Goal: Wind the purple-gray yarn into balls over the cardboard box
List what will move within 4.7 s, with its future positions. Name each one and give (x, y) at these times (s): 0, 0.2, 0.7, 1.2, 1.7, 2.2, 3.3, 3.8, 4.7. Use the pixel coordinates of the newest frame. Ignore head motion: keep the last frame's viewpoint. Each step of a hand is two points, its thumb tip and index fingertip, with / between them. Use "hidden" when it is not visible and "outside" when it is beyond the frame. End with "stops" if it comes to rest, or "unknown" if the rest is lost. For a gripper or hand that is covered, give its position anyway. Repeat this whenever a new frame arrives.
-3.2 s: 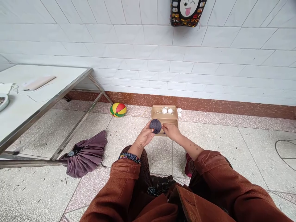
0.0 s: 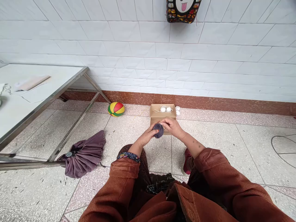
left hand: (158, 130)/(160, 121) (157, 132)/(161, 121) (151, 126)/(155, 117) (159, 133)/(155, 118) (154, 131)/(156, 119) (151, 130)/(155, 119) (155, 135)/(161, 121) (156, 131)/(157, 121) (162, 138)/(162, 120)
right hand: (160, 123)/(160, 125) (160, 122)/(160, 124) (160, 127)/(158, 129) (159, 126)/(159, 128) (164, 120)/(162, 122) (164, 128)/(158, 122) (166, 116)/(167, 119) (159, 127)/(159, 129) (162, 122)/(161, 125)

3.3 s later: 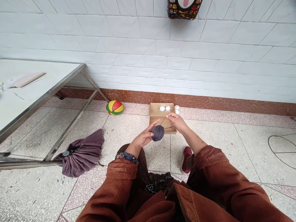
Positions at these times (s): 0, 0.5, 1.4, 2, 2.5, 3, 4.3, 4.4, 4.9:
large purple-gray yarn ball: (158, 133) (155, 127) (161, 131) (152, 124) (157, 127) hidden (159, 132) (157, 130) (146, 121)
left hand: (154, 135)/(160, 121) (155, 130)/(156, 120) (161, 138)/(161, 119) (156, 127)/(153, 120) (157, 132)/(158, 120) unknown
right hand: (165, 115)/(166, 119) (159, 127)/(158, 129) (161, 122)/(161, 124) (157, 133)/(157, 135) (161, 123)/(161, 126) (159, 128)/(159, 130) (161, 121)/(161, 124) (161, 122)/(161, 125) (156, 134)/(155, 136)

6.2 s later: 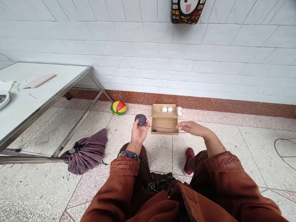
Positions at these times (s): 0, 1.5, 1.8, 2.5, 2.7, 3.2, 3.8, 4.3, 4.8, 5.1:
large purple-gray yarn ball: (141, 120) (155, 142) (160, 147) (159, 145) (154, 143) (170, 158) (163, 149) (165, 146) (171, 156) (168, 149)
left hand: (139, 118)/(142, 117) (159, 144)/(155, 137) (164, 153)/(161, 140) (161, 150)/(158, 138) (159, 149)/(154, 135) (169, 167)/(170, 143) (167, 156)/(166, 142) (167, 152)/(164, 138) (172, 164)/(171, 141) (169, 154)/(168, 137)
right hand: (179, 129)/(176, 130) (164, 155)/(164, 158) (164, 149)/(165, 150) (167, 152)/(167, 155) (166, 163)/(166, 162) (169, 145)/(168, 148) (168, 154)/(168, 154) (171, 153)/(169, 155) (175, 152)/(174, 153) (174, 151)/(174, 154)

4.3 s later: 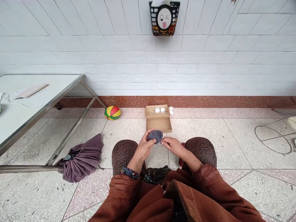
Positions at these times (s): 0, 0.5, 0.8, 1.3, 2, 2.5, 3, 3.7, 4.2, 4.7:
large purple-gray yarn ball: (155, 136) (162, 145) (158, 137) (158, 137) (153, 109) (161, 114) (155, 110) (156, 111) (163, 120) hidden
left hand: (157, 140)/(155, 130) (163, 151)/(161, 132) (158, 141)/(158, 128) (160, 140)/(156, 126) (155, 111)/(153, 107) (159, 113)/(159, 105) (156, 111)/(155, 107) (155, 111)/(156, 108) (163, 121)/(163, 110) unknown
right hand: (162, 143)/(161, 145) (164, 138)/(163, 140) (164, 141)/(165, 144) (162, 132)/(160, 135) (158, 123)/(158, 126) (160, 107)/(160, 110) (160, 116)/(159, 119) (160, 114)/(159, 117) (162, 111)/(162, 113) (161, 116)/(160, 118)

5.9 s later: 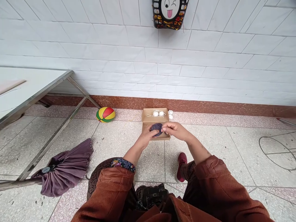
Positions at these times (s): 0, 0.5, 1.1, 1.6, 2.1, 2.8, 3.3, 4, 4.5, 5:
left hand: (160, 130)/(160, 125) (158, 130)/(160, 120) (161, 135)/(160, 124) (158, 133)/(159, 119) (154, 128)/(154, 122) (155, 130)/(157, 121) (161, 138)/(157, 122) (158, 133)/(156, 120) (160, 136)/(154, 123) (159, 138)/(159, 122)
right hand: (163, 129)/(162, 132) (163, 126)/(163, 129) (163, 125)/(163, 128) (162, 124)/(163, 128) (160, 134)/(161, 136) (163, 127)/(163, 130) (160, 130)/(160, 133) (164, 128)/(164, 131) (160, 135)/(160, 137) (162, 127)/(162, 129)

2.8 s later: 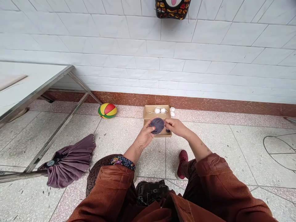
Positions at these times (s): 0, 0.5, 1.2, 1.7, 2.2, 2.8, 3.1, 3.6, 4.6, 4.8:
large purple-gray yarn ball: (157, 126) (159, 130) (159, 127) (158, 129) (160, 130) (160, 133) (163, 134) (153, 129) (152, 125) (157, 133)
left hand: (156, 128)/(158, 118) (163, 135)/(158, 120) (159, 131)/(158, 117) (162, 134)/(156, 120) (160, 136)/(160, 119) (163, 138)/(160, 123) (160, 140)/(163, 121) (155, 130)/(154, 123) (151, 125)/(152, 121) (157, 132)/(156, 123)
right hand: (164, 124)/(165, 128) (162, 128)/(161, 131) (165, 126)/(165, 129) (161, 133)/(161, 135) (164, 124)/(164, 126) (161, 130)/(161, 132) (163, 125)/(164, 129) (160, 134)/(160, 136) (160, 132)/(158, 133) (160, 129)/(161, 131)

